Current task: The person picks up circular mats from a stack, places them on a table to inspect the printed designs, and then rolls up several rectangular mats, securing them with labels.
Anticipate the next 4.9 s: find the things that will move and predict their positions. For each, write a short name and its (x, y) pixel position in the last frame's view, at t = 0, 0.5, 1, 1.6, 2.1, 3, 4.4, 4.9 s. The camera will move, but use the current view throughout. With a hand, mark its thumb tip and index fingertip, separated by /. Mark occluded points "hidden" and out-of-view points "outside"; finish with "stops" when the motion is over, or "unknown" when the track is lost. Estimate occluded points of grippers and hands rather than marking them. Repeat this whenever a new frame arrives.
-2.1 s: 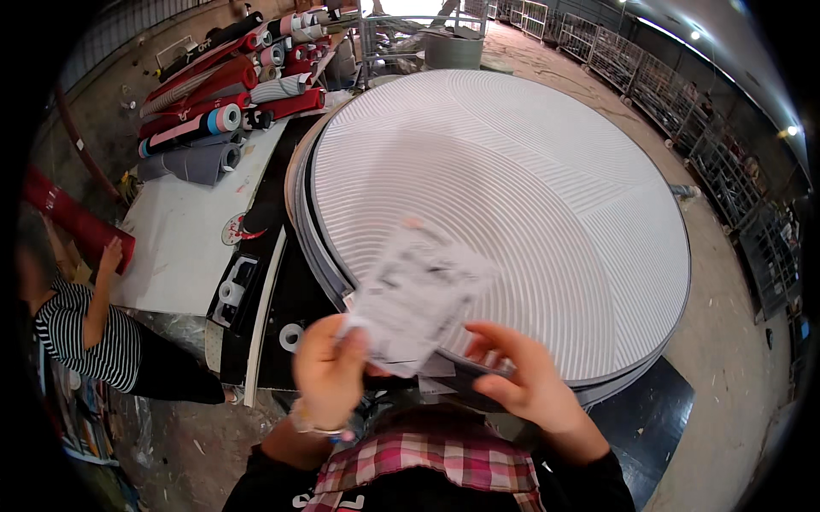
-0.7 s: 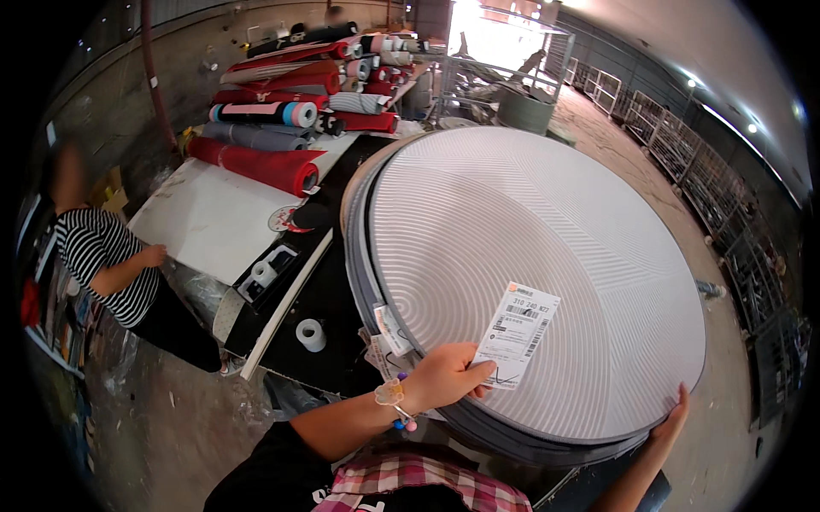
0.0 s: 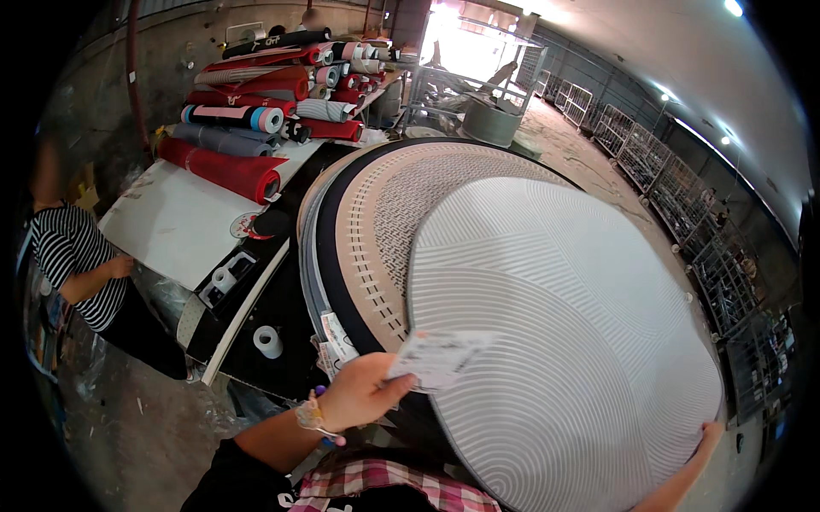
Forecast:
round white-and-gray striped mat with gray backing: (564, 339) (531, 314) (486, 336) (564, 292) (496, 289) (480, 267) stops
white printed shipping label: (442, 358) (331, 217) (331, 266) (382, 250) (339, 248) (433, 287) (433, 297) (430, 299)
small roll of clear wrapping film: (223, 279) (223, 279) (223, 279) (223, 279) (223, 279) (228, 278) (274, 289) (274, 289)
left hand: (414, 381)/(416, 371) (329, 243)/(355, 242) (321, 290)/(328, 292) (360, 274)/(349, 284) (324, 275)/(322, 274) (231, 288)/(226, 268) (231, 309)/(237, 295) (228, 291)/(227, 290)
right hand: (706, 418)/(708, 414) (550, 505)/(541, 475) outside (743, 400)/(760, 372) (638, 377)/(666, 350) (424, 258)/(411, 265) (424, 264)/(404, 273) (421, 262)/(406, 273)

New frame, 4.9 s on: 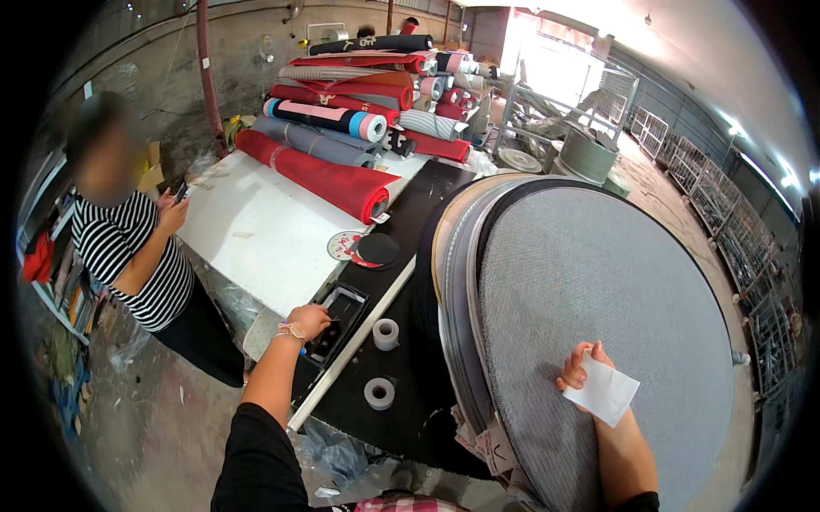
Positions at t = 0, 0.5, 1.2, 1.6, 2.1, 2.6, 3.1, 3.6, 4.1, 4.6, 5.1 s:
round white-and-gray striped mat with gray backing: (605, 326) (605, 326) (630, 352) (631, 355) (620, 356) (609, 360) (628, 345) (630, 316) (635, 301) (634, 364) (591, 388)
white printed shipping label: (602, 389) (597, 459) (653, 506) outside (662, 501) hidden hidden hidden hidden hidden hidden
small black card: (336, 314) (533, 390) (681, 357) (681, 357) (681, 357) (681, 357) (681, 357) hidden hidden hidden hidden
left hand: (330, 325)/(328, 323) (529, 428)/(529, 398) (622, 443)/(620, 434) (604, 462)/(615, 442) (620, 435)/(604, 419) (617, 440)/(618, 409) (631, 397)/(632, 369) (643, 344)/(650, 320) (632, 321)/(647, 300) (626, 409)/(634, 400) (636, 423)/(622, 406)
right hand: (597, 349)/(582, 360) (580, 407)/(576, 396) (665, 490)/(676, 484) (653, 489)/(670, 477) (665, 465)/(672, 464) (658, 469)/(681, 447) (667, 422)/(685, 390) (674, 372)/(685, 352) (676, 353)/(680, 328) (667, 450)/(680, 421) (654, 448)/(666, 431)

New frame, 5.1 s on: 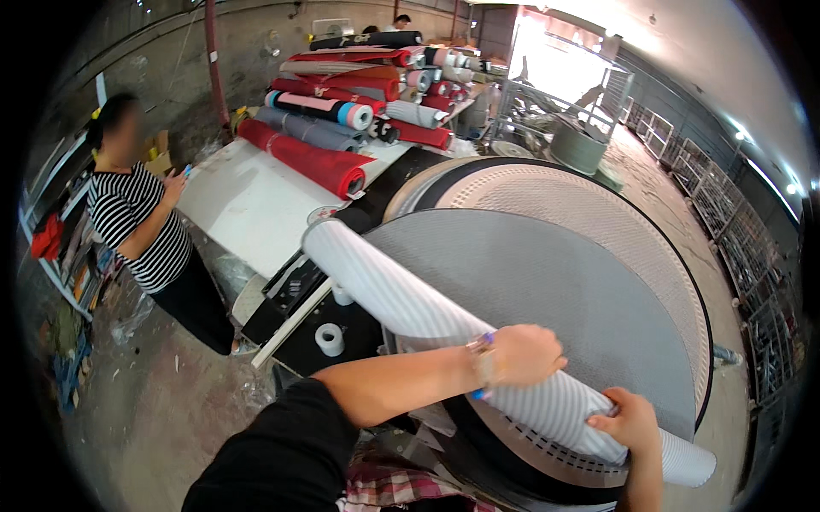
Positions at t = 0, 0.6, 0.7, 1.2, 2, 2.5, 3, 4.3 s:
round white-and-gray striped mat with gray backing: (512, 339) (470, 321) (470, 321) (470, 321) (454, 313) (473, 296) (555, 303) (481, 301)
white printed shipping label: hidden (573, 318) (574, 312) (576, 314) (378, 246) hidden hidden hidden
left hand: (558, 380)/(544, 360) (575, 312)/(565, 319) (569, 310)/(558, 319) (553, 286)/(544, 298) (366, 227)/(360, 231) (327, 220)/(327, 201) (526, 326)/(541, 278) (496, 325)/(510, 302)
right hand: (589, 415)/(608, 400) (589, 303)/(580, 282) (574, 323)/(577, 293) (603, 326)/(607, 313) (589, 394)/(599, 384) (601, 361)/(602, 365) (625, 322)/(636, 322) (603, 339)/(594, 351)

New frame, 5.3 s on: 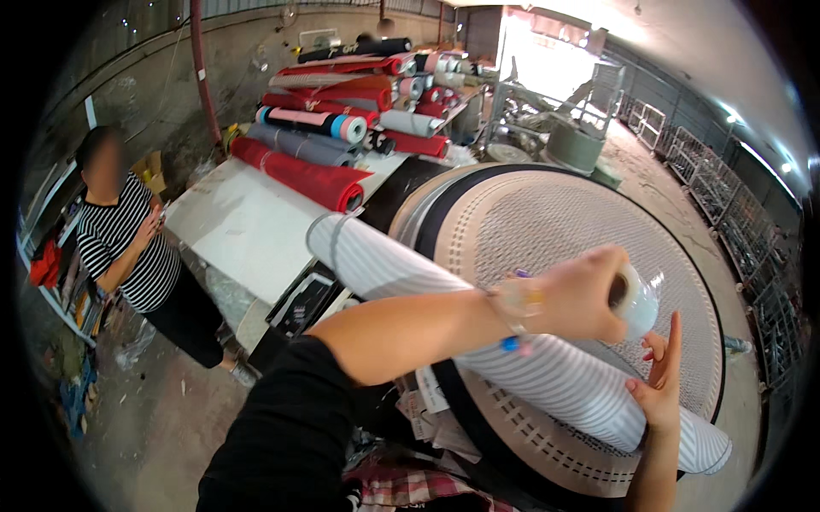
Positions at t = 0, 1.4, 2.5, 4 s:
round white-and-gray striped mat with gray backing: (525, 358) (546, 316) (578, 244) (547, 241)
small roll of clear wrapping film: (633, 302) (627, 388) (618, 290) (601, 401)
left hand: (607, 334)/(616, 272) (614, 334)/(606, 314) (629, 243)/(622, 244) (617, 261)/(606, 242)
right hand: (629, 377)/(670, 312) (636, 373)/(659, 342) (631, 274)/(618, 278) (615, 365)/(596, 377)

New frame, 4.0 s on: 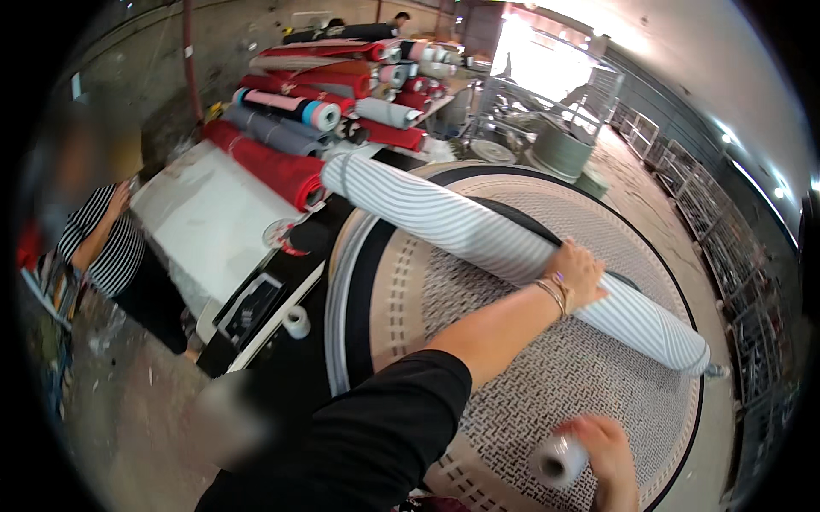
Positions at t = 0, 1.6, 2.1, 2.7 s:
round white-and-gray striped mat with gray backing: (525, 256) outside outside hidden
small roll of clear wrapping film: (559, 461) outside outside outside
left hand: (602, 291)/(593, 266) outside outside outside

